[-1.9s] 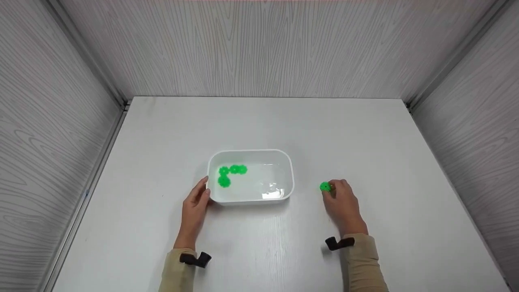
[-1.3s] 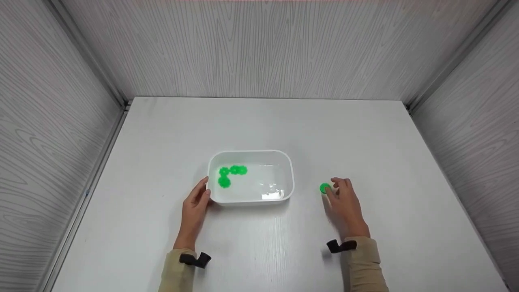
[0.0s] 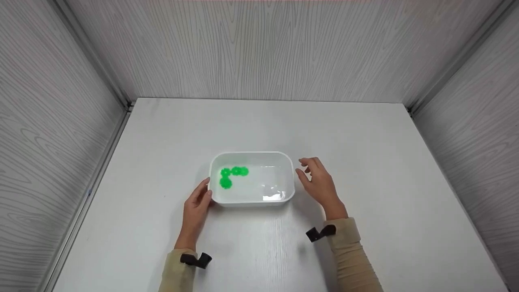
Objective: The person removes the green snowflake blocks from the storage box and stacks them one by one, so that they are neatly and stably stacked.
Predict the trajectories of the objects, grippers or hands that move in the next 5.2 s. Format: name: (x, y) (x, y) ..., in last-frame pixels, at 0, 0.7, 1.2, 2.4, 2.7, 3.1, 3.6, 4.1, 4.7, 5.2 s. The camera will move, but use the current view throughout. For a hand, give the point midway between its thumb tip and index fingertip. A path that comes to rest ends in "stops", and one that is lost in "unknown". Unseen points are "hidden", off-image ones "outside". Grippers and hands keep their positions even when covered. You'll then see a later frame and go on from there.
right hand: (295, 162) (269, 159) (253, 160) (238, 167) (238, 169) (238, 169) (237, 169) (236, 171) (236, 169) (243, 170)

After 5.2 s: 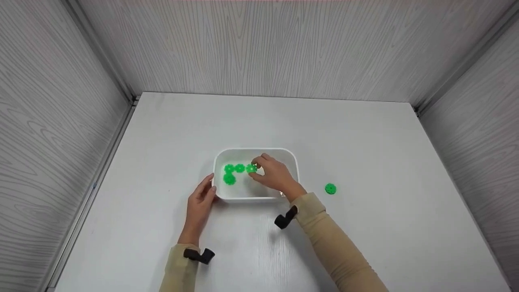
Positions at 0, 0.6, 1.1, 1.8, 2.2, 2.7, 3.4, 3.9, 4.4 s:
green snowflake block: (251, 169) (264, 171) (283, 172) (305, 172) (323, 176) (331, 184) (332, 187) stops
right hand: (248, 167) (260, 169) (279, 169) (301, 169) (318, 173) (326, 180) (329, 184) stops

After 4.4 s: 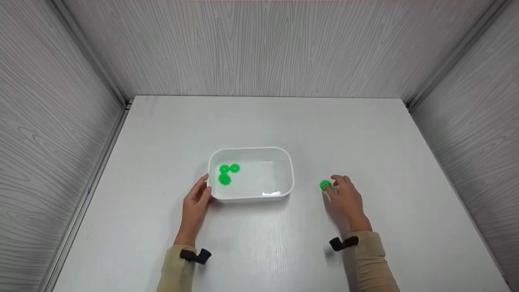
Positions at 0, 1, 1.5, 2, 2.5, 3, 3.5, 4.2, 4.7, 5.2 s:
right hand: (324, 178) (304, 177) (292, 173) (281, 172) (270, 169) (255, 167) (248, 163) (232, 166) (220, 171) (218, 173)

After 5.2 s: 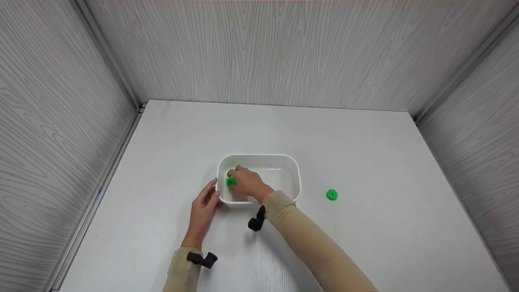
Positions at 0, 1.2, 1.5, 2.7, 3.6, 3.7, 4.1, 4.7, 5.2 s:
green snowflake block: (231, 182) (230, 182) (231, 183) (234, 184) (243, 181) (246, 180) (251, 179) (261, 180) (276, 182)
right hand: (227, 178) (226, 179) (227, 180) (230, 180) (239, 178) (242, 176) (247, 175) (256, 177) (272, 179)

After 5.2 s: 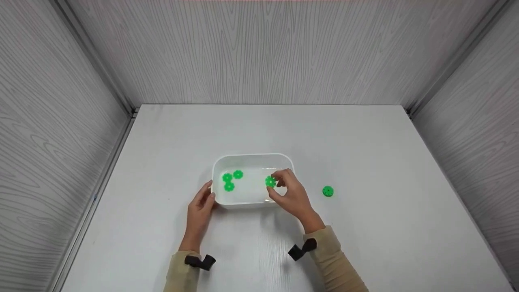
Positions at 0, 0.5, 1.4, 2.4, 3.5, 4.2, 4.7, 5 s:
green snowflake block: (271, 182) (292, 183) (327, 186) (328, 189) stops
right hand: (266, 179) (288, 180) (322, 183) (323, 186) (325, 187) (310, 181) (288, 173) (274, 173)

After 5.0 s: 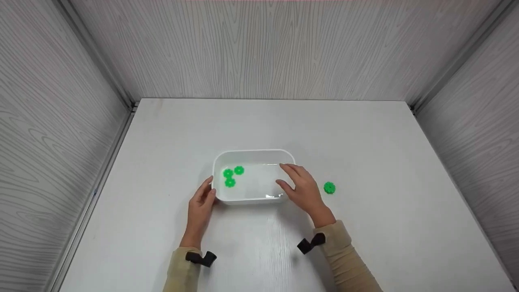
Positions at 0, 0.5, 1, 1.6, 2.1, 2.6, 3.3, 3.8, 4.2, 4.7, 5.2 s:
right hand: (275, 170) (254, 165) (237, 161) (233, 163) (235, 167) (235, 168) (236, 171) (236, 170) (236, 170) (235, 170) (241, 171)

